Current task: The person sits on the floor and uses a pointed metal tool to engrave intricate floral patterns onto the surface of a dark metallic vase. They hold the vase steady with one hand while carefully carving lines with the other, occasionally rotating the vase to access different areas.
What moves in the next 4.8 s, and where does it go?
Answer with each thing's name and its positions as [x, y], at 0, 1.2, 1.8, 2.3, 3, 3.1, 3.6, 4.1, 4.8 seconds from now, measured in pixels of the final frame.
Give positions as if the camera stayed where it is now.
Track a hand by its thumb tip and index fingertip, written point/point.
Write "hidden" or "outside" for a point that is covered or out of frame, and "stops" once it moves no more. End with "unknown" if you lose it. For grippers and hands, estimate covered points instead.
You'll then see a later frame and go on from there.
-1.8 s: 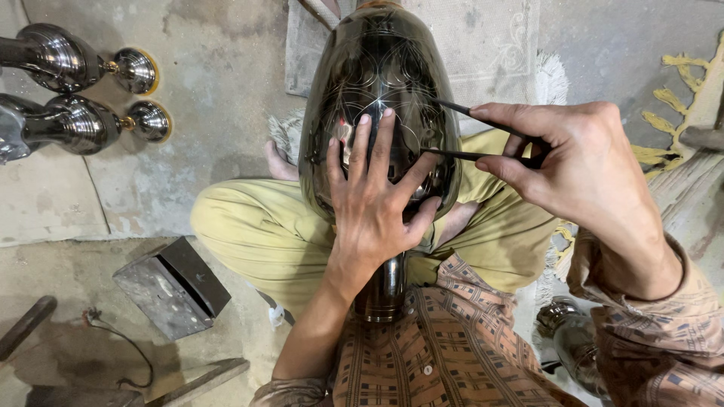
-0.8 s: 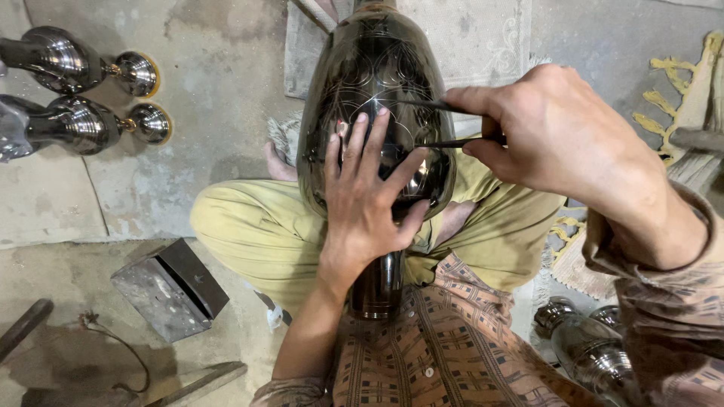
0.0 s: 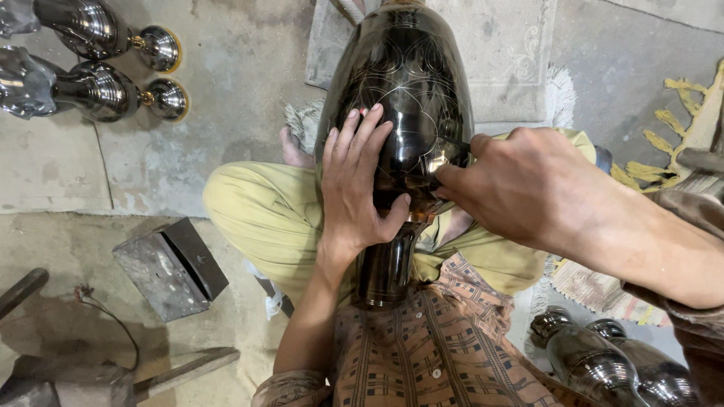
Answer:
left hand: [404, 194]/[383, 120] [417, 187]/[415, 175] [415, 189]/[414, 177] [412, 191]/[412, 180] [401, 200]/[402, 139] [401, 202]/[400, 133] [394, 205]/[397, 131] stops
right hand: [454, 185]/[459, 174] [446, 192]/[485, 191] [444, 187]/[481, 188] [444, 191]/[484, 192] [449, 190]/[477, 193] [442, 192]/[462, 189] [445, 188]/[476, 193] [456, 193]/[475, 188] [472, 203]/[467, 185]

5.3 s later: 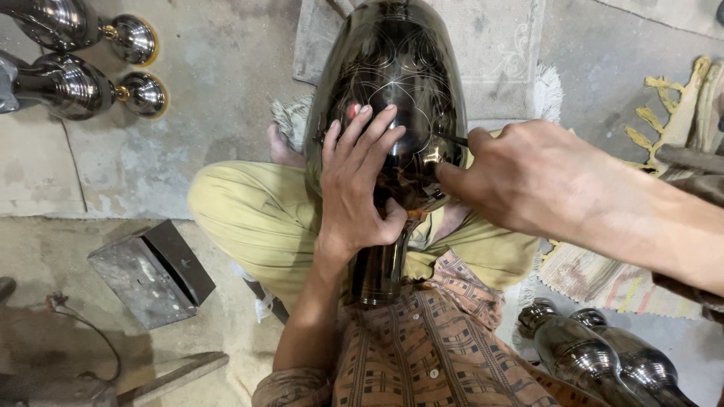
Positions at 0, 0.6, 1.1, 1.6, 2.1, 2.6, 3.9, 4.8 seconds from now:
large dark engraved metal vase: [385, 127] [386, 126] [389, 125] [392, 126] [391, 124] [397, 123] stops
pointed metal divider compass: [465, 159] [461, 161] [467, 162] [470, 162] [472, 161] [476, 162] [478, 161] [482, 153]
left hand: [386, 204]/[396, 129] [386, 202]/[396, 127] [387, 202]/[397, 127] [392, 204]/[411, 132] [407, 210]/[435, 127] stops
right hand: [470, 188]/[462, 174] [469, 193]/[463, 167] [479, 187]/[437, 169] [500, 182]/[451, 174] [471, 199]/[455, 133] [475, 189]/[459, 134] [472, 176]/[460, 133] [479, 144]/[472, 130]

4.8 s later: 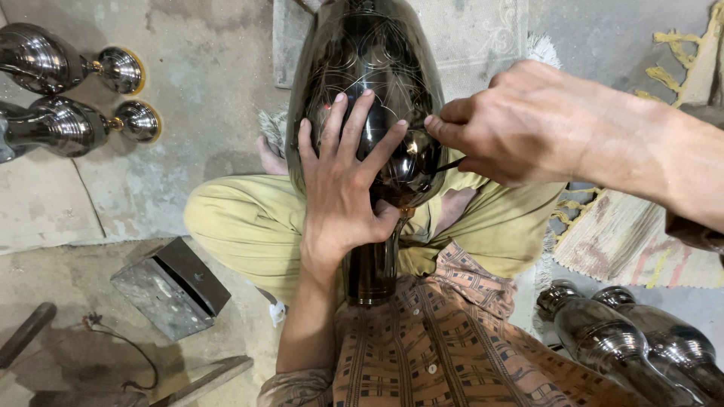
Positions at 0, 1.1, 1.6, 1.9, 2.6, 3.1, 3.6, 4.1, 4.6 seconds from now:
large dark engraved metal vase: [368, 122] [367, 124] [366, 129] [369, 126] [369, 126] [368, 126] [363, 132] [349, 138] [350, 137]
pointed metal divider compass: [457, 145] [479, 115] [494, 134] [483, 127] [474, 113] [471, 113] [436, 137] [404, 157] [411, 159]
left hand: [388, 211]/[401, 123] [273, 137]/[290, 112] [278, 143]/[280, 108] [394, 168]/[388, 152] [419, 182]/[417, 134] [420, 181]/[416, 136] [343, 150]/[339, 100] [335, 145]/[338, 98] [335, 143]/[340, 99]
right hand: [450, 136]/[446, 121] [471, 128]/[461, 125] [478, 147]/[464, 130] [480, 149]/[491, 88] [471, 136]/[456, 87] [469, 135]/[454, 87] [448, 127]/[403, 137] [418, 172]/[466, 188] [416, 179]/[454, 187]

